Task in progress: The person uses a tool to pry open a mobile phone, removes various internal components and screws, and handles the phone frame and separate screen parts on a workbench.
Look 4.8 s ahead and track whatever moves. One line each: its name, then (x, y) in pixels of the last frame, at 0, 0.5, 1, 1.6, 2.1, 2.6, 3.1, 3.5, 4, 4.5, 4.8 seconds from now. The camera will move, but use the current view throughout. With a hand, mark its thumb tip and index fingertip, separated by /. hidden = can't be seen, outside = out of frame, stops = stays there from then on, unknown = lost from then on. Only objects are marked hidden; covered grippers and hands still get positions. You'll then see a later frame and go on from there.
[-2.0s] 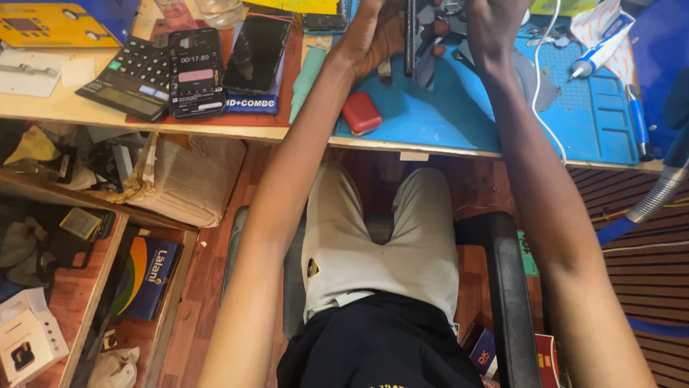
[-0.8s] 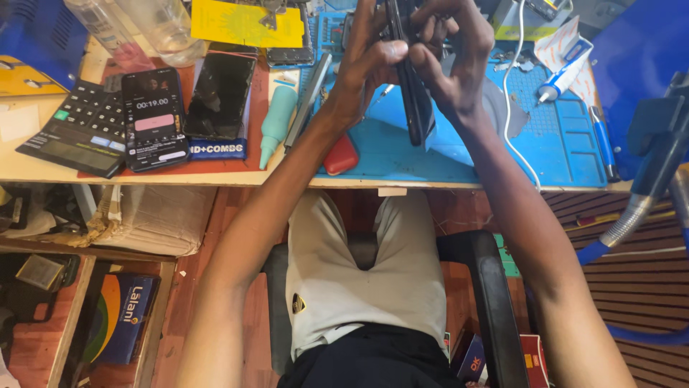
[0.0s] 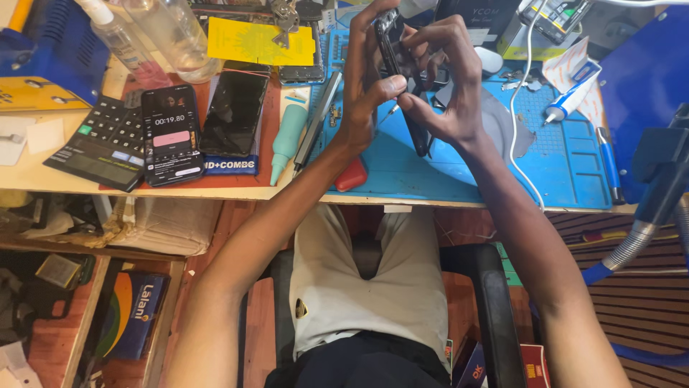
phone frame with black and silver interior: (402, 83) (399, 83) (398, 80) (397, 83) (385, 83) (380, 74) (373, 72) (370, 70) (364, 67) stops
phone screen panel with reflective back: (413, 84) (410, 84) (402, 81) (402, 89) (401, 91) (410, 83) (419, 79) (432, 74) (435, 74) (457, 69) (448, 73)
left hand: (394, 89)/(387, 12) (390, 84)/(389, 14) (391, 81)/(380, 16) (397, 68)/(391, 22) (389, 64)/(376, 14) (373, 63)/(371, 14) (365, 59)/(354, 10) (356, 56)/(355, 19) (342, 55)/(341, 9) (320, 44)/(364, 27) (317, 32)/(375, 27)
right hand: (393, 99)/(410, 43) (393, 94)/(413, 43) (396, 88)/(415, 39) (403, 82)/(406, 27) (407, 88)/(403, 33) (422, 75)/(415, 28) (439, 70)/(437, 22) (456, 57)/(464, 14) (464, 54)/(454, 20) (504, 34)/(452, 20) (484, 17)/(425, 23)

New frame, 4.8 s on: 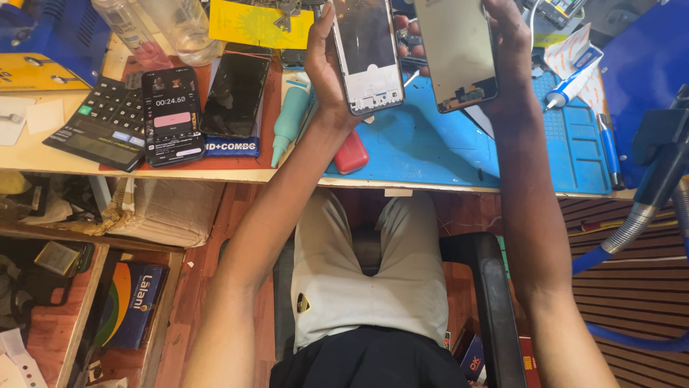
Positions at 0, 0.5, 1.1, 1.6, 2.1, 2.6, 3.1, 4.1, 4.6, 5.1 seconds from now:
phone frame with black and silver interior: (366, 46) (368, 38) (397, 25) (417, 19) (394, 114) (377, 105) (377, 98) (388, 93) (413, 91) (419, 103)
phone screen panel with reflective back: (458, 46) (433, 114) (460, 129) stops
slim silver craft knife: hidden hidden hidden hidden hidden hidden hidden (482, 48) (443, 31) (474, 23)
left hand: (322, 8)/(381, 2) (311, 7)/outside (383, 33)/outside (405, 53)/outside (390, 22)/(447, 55) (360, 22)/(415, 40) (342, 12)/(400, 17) (353, 24)/(408, 24) (357, 33)/(403, 15) (400, 61)/(412, 43)
right hand: outside (413, 113)/(419, 78) (441, 81)/(454, 77) (474, 10)/(476, 2) (429, 78)/(423, 56) (428, 91)/(417, 63) (426, 43)/(431, 35) (446, 21)/(442, 15) (472, 1)/(461, 11) (439, 31)/(458, 16)

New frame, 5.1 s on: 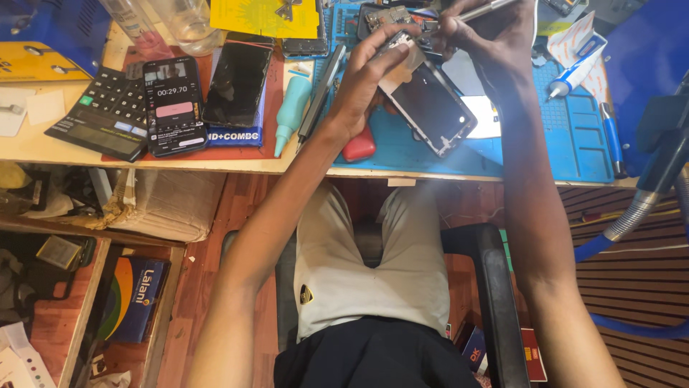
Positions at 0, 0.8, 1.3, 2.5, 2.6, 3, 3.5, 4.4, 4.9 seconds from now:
phone frame with black and silver interior: (423, 94) (428, 103) (408, 109) (411, 80) (411, 79) (413, 55) (411, 49) (385, 101) (385, 100)
slim silver craft knife: (479, 12) (480, 39) (462, 53) (414, 49) (412, 53) (433, 75) (425, 79) stops
left hand: (404, 51)/(417, 34) (411, 71)/(412, 67) (399, 75)/(394, 79) (387, 70)/(404, 44) (391, 66)/(406, 41) (374, 38)/(407, 22) (376, 32)/(416, 16) (351, 27)/(397, 29) (352, 32)/(402, 33)
right hand: (444, 20)/(462, 5) (419, 62)/(430, 53) (507, 59)/(461, 34) (400, 37)/(391, 22) (402, 33)/(393, 10) (405, 39)/(399, 19) (393, 60)/(389, 52) (382, 74)/(378, 65) (381, 74)/(374, 64)

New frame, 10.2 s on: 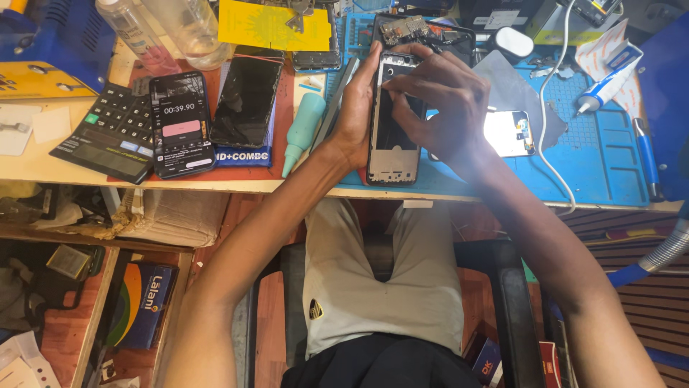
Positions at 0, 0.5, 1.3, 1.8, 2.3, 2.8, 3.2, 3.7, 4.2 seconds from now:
phone frame with black and silver interior: (395, 117) (396, 119) (395, 117) (393, 119) (395, 120) (405, 109) stops
left hand: (369, 48)/(420, 56) (373, 42)/(420, 55) (369, 47)/(418, 52) (367, 45)/(417, 52) (372, 43)/(416, 55) (359, 47)/(403, 31) (375, 48)/(408, 28) (372, 44)/(407, 31) (369, 38)/(413, 32)
right hand: (401, 93)/(389, 83) (398, 93)/(389, 82) (399, 93)/(390, 82) (399, 96)/(388, 83) (399, 91)/(390, 84) (389, 88)/(396, 78) (400, 85)/(398, 83) (401, 79)/(403, 82) (403, 77)/(404, 82)

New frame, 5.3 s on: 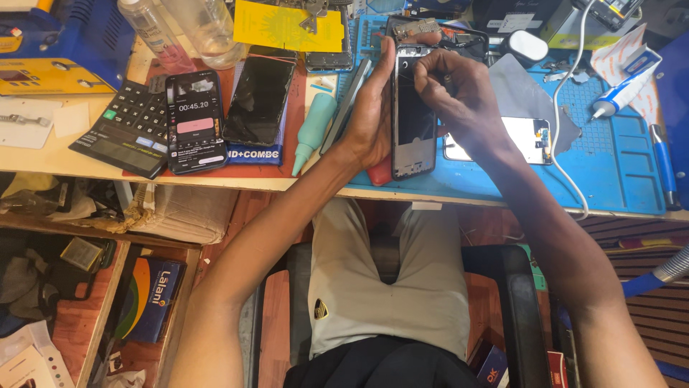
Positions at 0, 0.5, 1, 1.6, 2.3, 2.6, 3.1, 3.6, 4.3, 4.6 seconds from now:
phone frame with black and silver interior: (415, 111) (412, 111) (412, 111) (412, 111) (409, 116) (408, 117) (407, 107) (408, 94) (401, 72) (401, 71)
slim silver craft knife: hidden hidden hidden hidden (466, 121) (460, 107) (451, 79) (450, 83) (432, 107) (433, 107)
left hand: (383, 40)/(436, 37) (377, 40)/(435, 38) (376, 39)/(436, 38) (377, 42)/(435, 68) (367, 35)/(443, 44) (367, 41)/(440, 48) (383, 49)/(429, 59) (389, 49)/(422, 61) (361, 37)/(426, 31) (362, 42)/(415, 43)
right hand: (419, 77)/(420, 87) (428, 79)/(426, 87) (438, 72)/(433, 74) (441, 58)/(425, 63) (481, 38)/(468, 70) (471, 41)/(477, 26) (431, 71)/(421, 60) (424, 74)/(418, 65) (400, 108)/(392, 98) (397, 108)/(387, 99)

